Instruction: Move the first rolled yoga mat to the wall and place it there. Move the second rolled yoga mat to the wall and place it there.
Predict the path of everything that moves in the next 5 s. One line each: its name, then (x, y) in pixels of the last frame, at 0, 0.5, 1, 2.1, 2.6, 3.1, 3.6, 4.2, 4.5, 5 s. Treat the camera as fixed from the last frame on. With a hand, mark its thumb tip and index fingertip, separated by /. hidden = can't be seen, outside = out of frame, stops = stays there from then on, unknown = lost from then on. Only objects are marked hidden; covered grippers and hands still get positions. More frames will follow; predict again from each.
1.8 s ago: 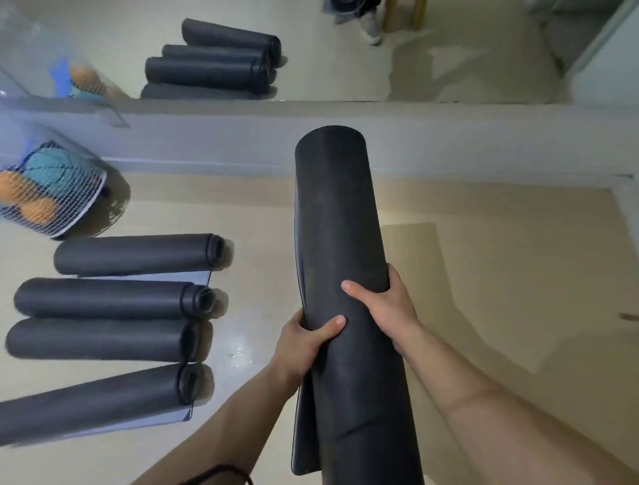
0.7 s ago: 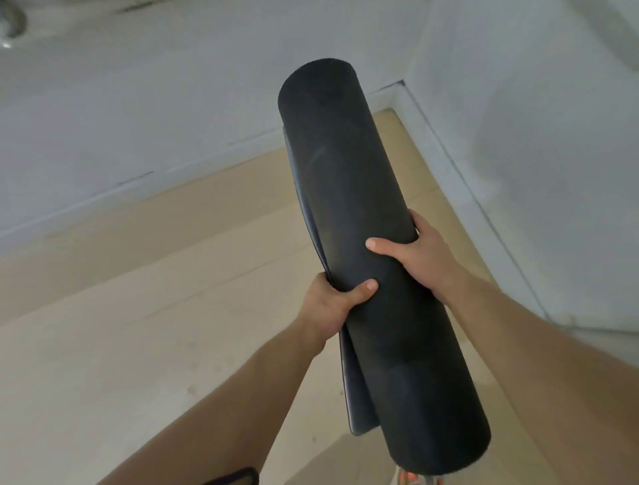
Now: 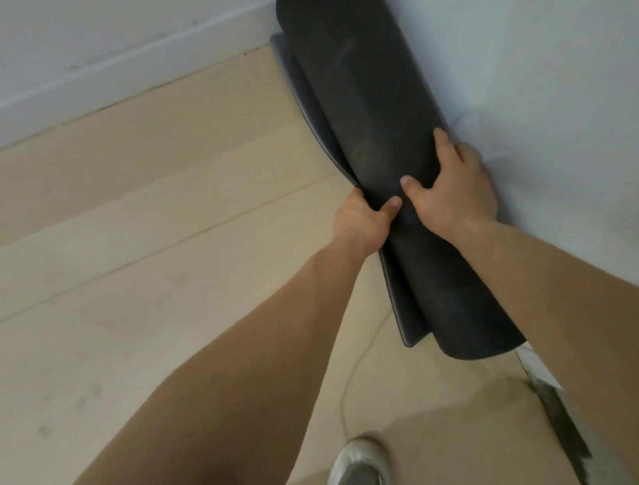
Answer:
left hand: (397, 198)/(375, 196) (148, 324)/(154, 292) unknown
right hand: (404, 176)/(443, 126) (209, 281)/(247, 216) unknown

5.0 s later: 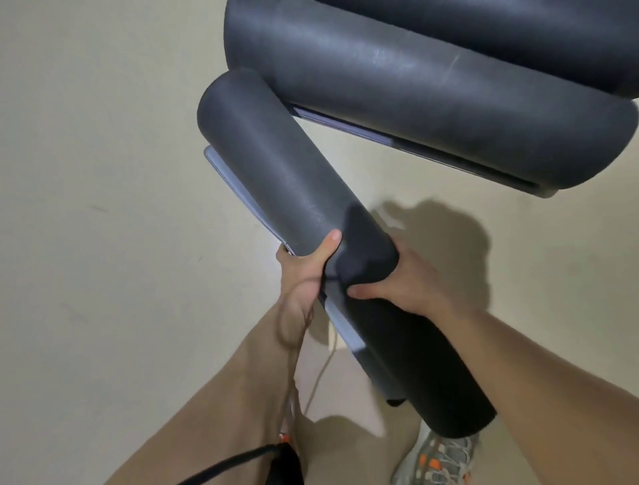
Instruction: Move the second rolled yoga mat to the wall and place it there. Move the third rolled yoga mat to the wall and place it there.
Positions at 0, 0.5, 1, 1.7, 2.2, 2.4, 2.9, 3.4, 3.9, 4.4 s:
black rolled yoga mat: (339, 252) outside hidden outside outside outside outside outside stops

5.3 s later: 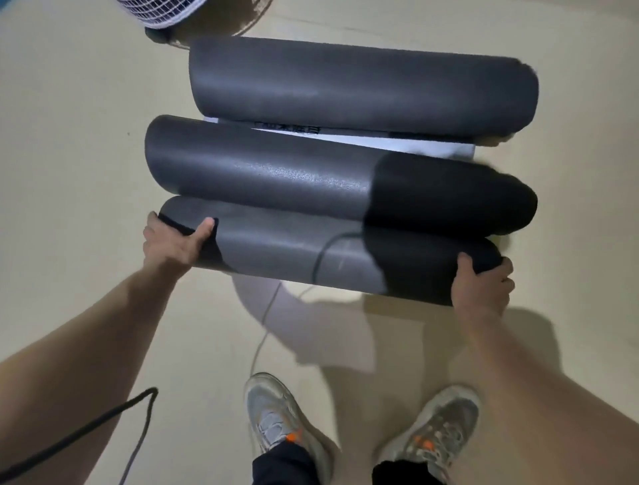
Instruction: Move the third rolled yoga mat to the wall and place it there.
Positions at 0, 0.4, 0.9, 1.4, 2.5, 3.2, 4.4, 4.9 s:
black rolled yoga mat: (329, 252) (327, 260) (317, 261) (283, 289) hidden outside outside outside
left hand: (215, 219)/(163, 219) (231, 231)/(172, 224) (248, 255)/(252, 281) (268, 281)/(281, 291) unknown
right hand: (463, 255)/(502, 263) (417, 277)/(499, 272) (350, 304)/(369, 231) (312, 334)/(329, 258) unknown

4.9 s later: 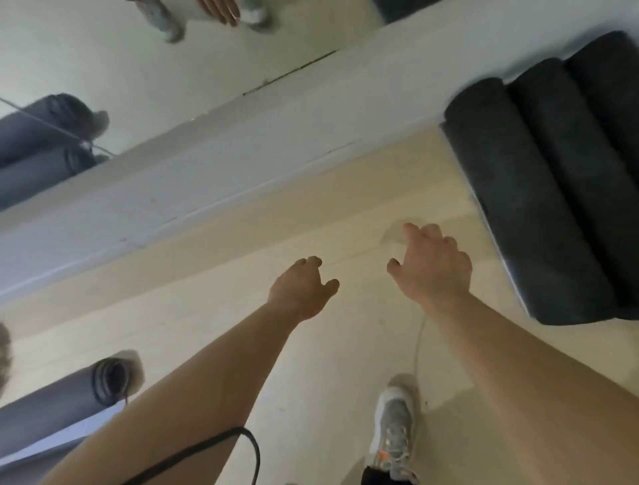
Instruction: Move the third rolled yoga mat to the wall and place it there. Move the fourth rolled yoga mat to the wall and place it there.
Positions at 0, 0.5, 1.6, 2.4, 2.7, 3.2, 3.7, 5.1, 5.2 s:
black rolled yoga mat: (30, 468) (30, 468) (30, 468) outside outside outside outside outside outside
left hand: (334, 279)/(316, 259) outside/(116, 456) outside outside outside outside outside outside outside
right hand: (391, 258)/(407, 232) (150, 475)/(164, 423) outside/(96, 471) (71, 475)/(104, 470) (56, 480)/(91, 475) (44, 480)/(80, 479) outside/(6, 476) outside outside

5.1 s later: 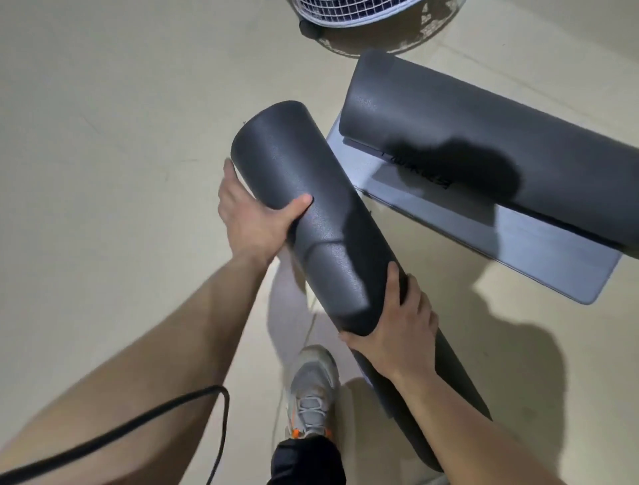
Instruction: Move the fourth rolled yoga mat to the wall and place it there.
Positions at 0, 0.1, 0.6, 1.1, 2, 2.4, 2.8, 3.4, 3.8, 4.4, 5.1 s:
black rolled yoga mat: (349, 270) (361, 270) (373, 274) (351, 275) outside hidden hidden hidden outside outside outside
left hand: (312, 199)/(230, 165) (313, 171)/(248, 110) (336, 160)/(278, 114) (319, 187)/(277, 206) outside/(610, 321) unknown
right hand: (340, 326)/(396, 265) (367, 308)/(407, 273) (472, 405)/(478, 456) (341, 314)/(400, 254) outside unknown

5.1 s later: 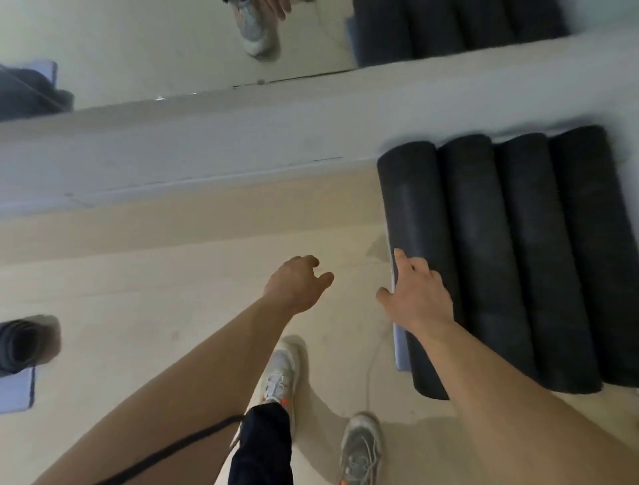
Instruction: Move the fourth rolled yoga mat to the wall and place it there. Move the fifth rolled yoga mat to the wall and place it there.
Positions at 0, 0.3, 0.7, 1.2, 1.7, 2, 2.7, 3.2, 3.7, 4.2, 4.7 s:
black rolled yoga mat: (20, 347) (20, 347) (20, 347) (20, 347) outside (18, 350) (12, 355) (9, 369) (6, 378) (17, 390) outside
left hand: (329, 272)/(314, 259) (194, 341)/(186, 325) outside outside outside outside outside outside outside outside outside
right hand: (379, 285)/(397, 245) (221, 332)/(234, 285) outside outside outside outside/(10, 346) outside outside outside outside outside

